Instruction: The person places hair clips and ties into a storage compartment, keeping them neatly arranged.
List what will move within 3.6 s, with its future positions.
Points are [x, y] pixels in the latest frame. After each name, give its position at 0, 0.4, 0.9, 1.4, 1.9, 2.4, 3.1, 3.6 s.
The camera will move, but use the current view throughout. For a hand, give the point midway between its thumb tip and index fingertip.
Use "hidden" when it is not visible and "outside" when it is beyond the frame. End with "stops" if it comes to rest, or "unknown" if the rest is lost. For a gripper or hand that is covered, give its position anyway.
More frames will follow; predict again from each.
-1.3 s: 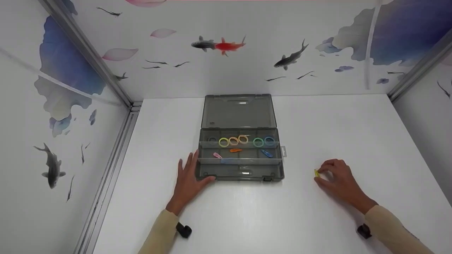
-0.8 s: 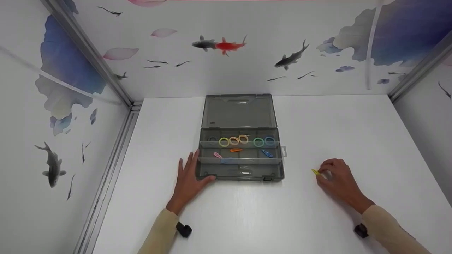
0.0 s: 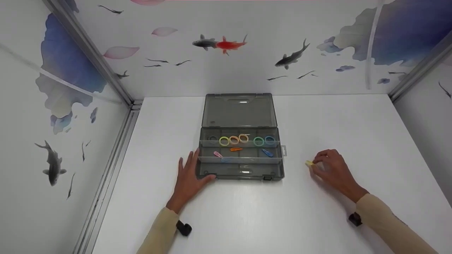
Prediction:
yellow hair clip: [309, 163] [303, 158] [294, 149] [281, 143] [270, 144] [261, 147] [254, 151] [253, 152]
right hand: [315, 166] [309, 160] [298, 150] [287, 146] [276, 147] [267, 150] [260, 154] [259, 154]

